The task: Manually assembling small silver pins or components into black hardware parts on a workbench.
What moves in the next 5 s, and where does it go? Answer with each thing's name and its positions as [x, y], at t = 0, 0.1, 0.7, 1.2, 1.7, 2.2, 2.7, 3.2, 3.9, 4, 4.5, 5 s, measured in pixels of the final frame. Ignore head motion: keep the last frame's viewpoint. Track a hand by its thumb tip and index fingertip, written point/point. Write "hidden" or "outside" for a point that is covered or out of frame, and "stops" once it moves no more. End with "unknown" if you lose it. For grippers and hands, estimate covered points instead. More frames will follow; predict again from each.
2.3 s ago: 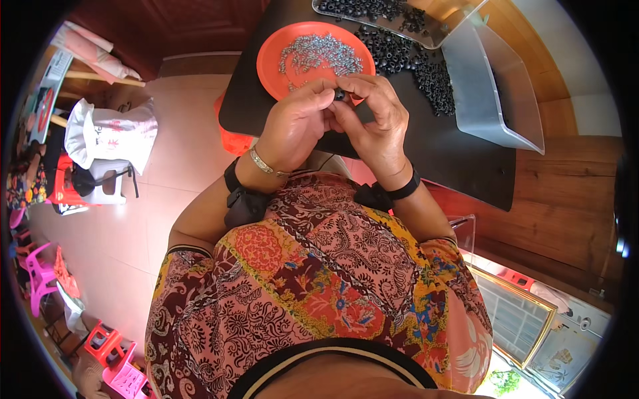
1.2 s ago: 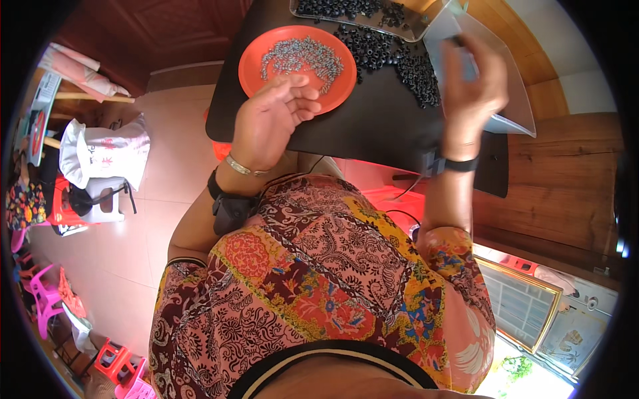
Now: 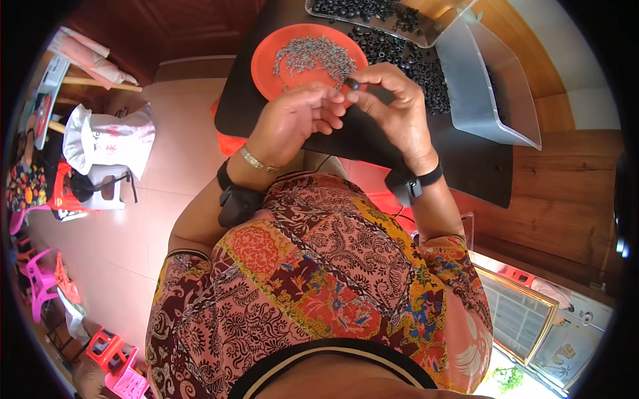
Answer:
black plastic stopper shell: [351, 84] [336, 92] [322, 104] [310, 110] [295, 110] [270, 100] [264, 104] [274, 103] [288, 101] [293, 102] [295, 115] [297, 122]
small silver spring: hidden hidden hidden hidden hidden hidden hidden hidden [302, 81] [297, 94] [293, 101] [288, 107]
left hand: [314, 89]/[334, 97] [319, 90]/[340, 98] [314, 97]/[328, 109] [303, 107]/[312, 116] [286, 103]/[297, 115] [259, 98]/[278, 105] [252, 100]/[271, 107] unknown
right hand: [355, 94]/[358, 77] [335, 104]/[339, 85] [325, 117]/[321, 96] [316, 120]/[319, 108] [304, 107]/[301, 100] [344, 77]/[338, 74] [311, 91]/[304, 88] [308, 90]/[304, 84] [309, 88]/[305, 81] [304, 95]/[302, 89] [304, 117]/[298, 109] [300, 129]/[295, 112]

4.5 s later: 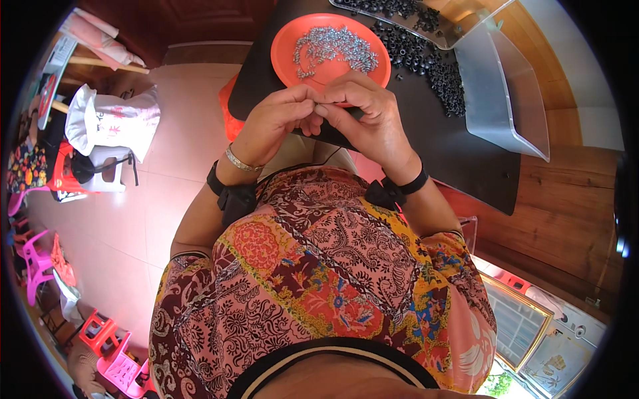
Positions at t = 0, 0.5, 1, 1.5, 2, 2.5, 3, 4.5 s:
black plastic stopper shell: [316, 106] [317, 113] [303, 103] [304, 102] [310, 95] [326, 91] [329, 83] [341, 87]
small black plastic plunger: [348, 77] [348, 77] [348, 77] [343, 81] [337, 85] [330, 90] [332, 80] hidden
small silver spring: [314, 91] [309, 97] [303, 103] [304, 102] [311, 95] hidden hidden hidden
left hand: [309, 99]/[325, 107] [307, 105]/[323, 111] [291, 100]/[308, 108] [291, 99]/[307, 106] [298, 91]/[316, 100] [314, 85]/[332, 97] [314, 77]/[336, 88] [331, 81]/[343, 86]
right hand: [325, 109]/[320, 100] [319, 120]/[317, 103] [368, 64]/[365, 56] [356, 72]/[358, 68] [343, 69]/[339, 62] [335, 91]/[332, 85] [335, 94]/[336, 77] [339, 93]/[346, 78]

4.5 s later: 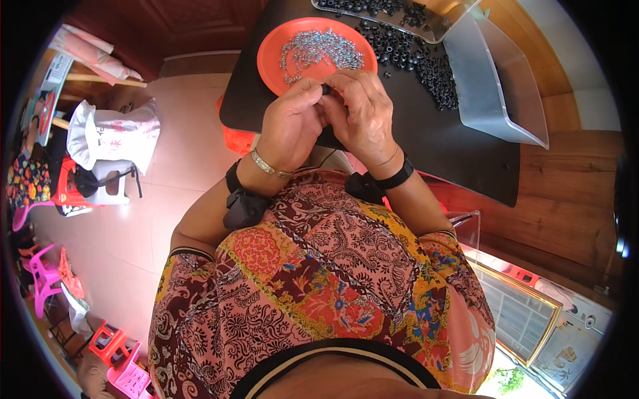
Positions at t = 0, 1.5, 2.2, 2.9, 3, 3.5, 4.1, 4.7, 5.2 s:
black plastic stopper shell: hidden hidden [333, 89] [328, 96] [330, 98] [285, 82] [269, 83] [273, 86] [288, 88]
left hand: [315, 84]/[328, 87] [301, 82]/[316, 94] [318, 86]/[342, 95] [313, 91]/[337, 92] [316, 93]/[338, 96] [273, 82]/[292, 87] [257, 83]/[272, 86] [261, 85]/[277, 88] [273, 85]/[292, 88]
right hand: [325, 95]/[330, 80] [405, 65]/[408, 61] [338, 99]/[334, 85] [330, 109]/[332, 92] [331, 108]/[329, 92] [346, 76]/[342, 64] [326, 73]/[310, 71] [334, 88]/[329, 82] [322, 73]/[318, 68]

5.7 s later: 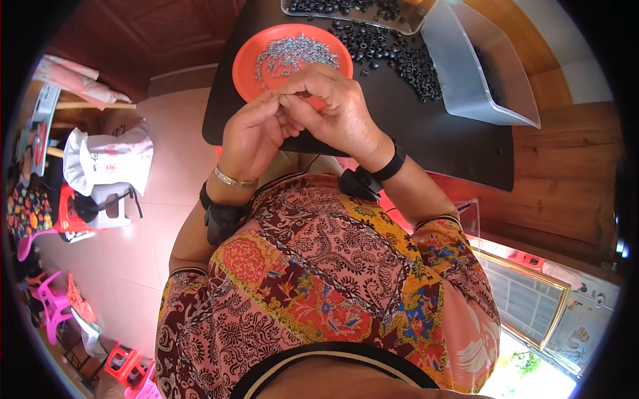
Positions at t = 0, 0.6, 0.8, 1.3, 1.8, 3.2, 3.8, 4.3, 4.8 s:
black plastic stopper shell: [271, 101] [282, 103] [283, 103] [301, 97] [309, 100] [308, 102] hidden hidden hidden
small black plastic plunger: [364, 73] [364, 73] [360, 70] [346, 63] [310, 96] hidden hidden hidden hidden
small silver spring: [284, 87] [282, 102] [283, 103] [301, 97] hidden hidden hidden hidden hidden
left hand: [271, 96]/[292, 98] [268, 99]/[284, 106] [270, 100]/[285, 107] [286, 92]/[304, 101] [295, 95]/[316, 100] [296, 94]/[310, 99] [287, 94]/[304, 105] unknown
right hand: [289, 99]/[287, 92] [373, 63]/[375, 56] [365, 74]/[370, 69] [353, 62]/[346, 59] [318, 93]/[308, 94] [313, 109]/[311, 95] [449, 30]/[452, 21] [383, 56]/[383, 51] [374, 54]/[375, 47]

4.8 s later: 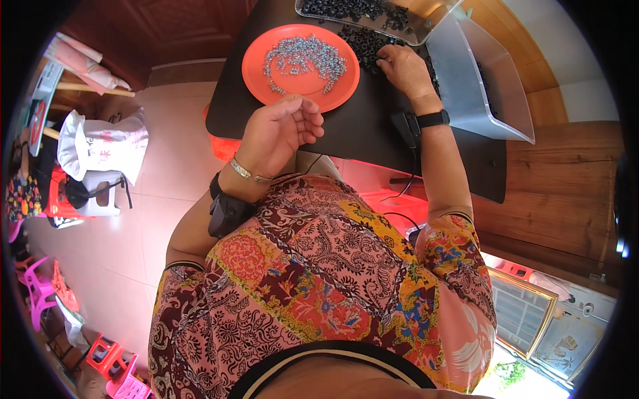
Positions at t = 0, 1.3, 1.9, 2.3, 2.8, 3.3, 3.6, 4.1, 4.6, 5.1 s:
black plastic stopper shell: hidden [317, 103] [317, 107] [318, 106] [315, 117] [276, 102] [275, 103] [280, 95] [296, 95] [297, 85]
small silver spring: hidden hidden hidden hidden hidden hidden hidden [297, 57] [297, 91] hidden
right hand: [381, 62]/[382, 55] [321, 116]/[319, 98] [321, 117]/[321, 101] [321, 116]/[320, 101] [321, 123]/[318, 110] [305, 71]/[302, 64] [300, 71]/[299, 69] [305, 60]/[301, 53] [308, 92]/[303, 85] [313, 98]/[314, 93]

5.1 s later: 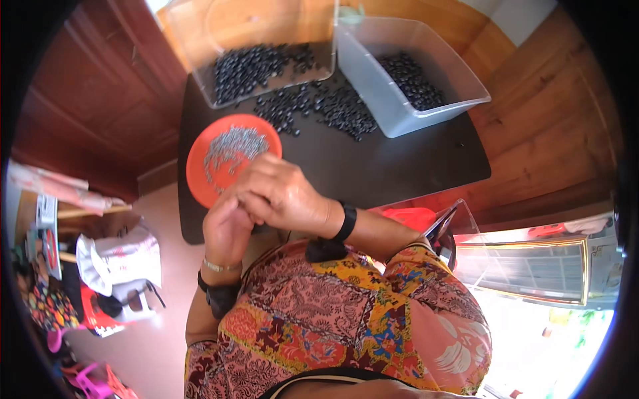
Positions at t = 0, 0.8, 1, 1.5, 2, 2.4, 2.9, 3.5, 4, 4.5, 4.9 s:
black plastic stopper shell: [237, 182] [230, 169] [220, 169] [203, 179] [186, 203] [184, 212] [220, 181] [239, 177] [243, 170] [250, 177] [245, 174]
small black plastic plunger: hidden hidden hidden hidden hidden hidden [268, 139] [259, 154] [244, 168] stops
small silver spring: hidden hidden hidden [203, 179] [186, 202] [184, 211] [220, 181] [239, 177] [243, 170] hidden hidden
left hand: [230, 196]/[252, 186] [223, 165]/[234, 173] [215, 164]/[225, 171] [192, 178]/[207, 184] [178, 202]/[190, 207] [177, 212]/[188, 215] [208, 182]/[224, 185] [224, 175]/[246, 182] [230, 172]/[249, 172] [238, 174]/[256, 176] [232, 173]/[253, 168]
right hand: [245, 194]/[242, 191] [305, 172]/[310, 165] [306, 170]/[305, 162] [330, 132]/[328, 125] [296, 131]/[296, 123] [300, 120]/[301, 115] [274, 137]/[261, 134] [267, 149]/[252, 148] [250, 166]/[242, 165] [253, 169]/[249, 166] [250, 176]/[244, 170]

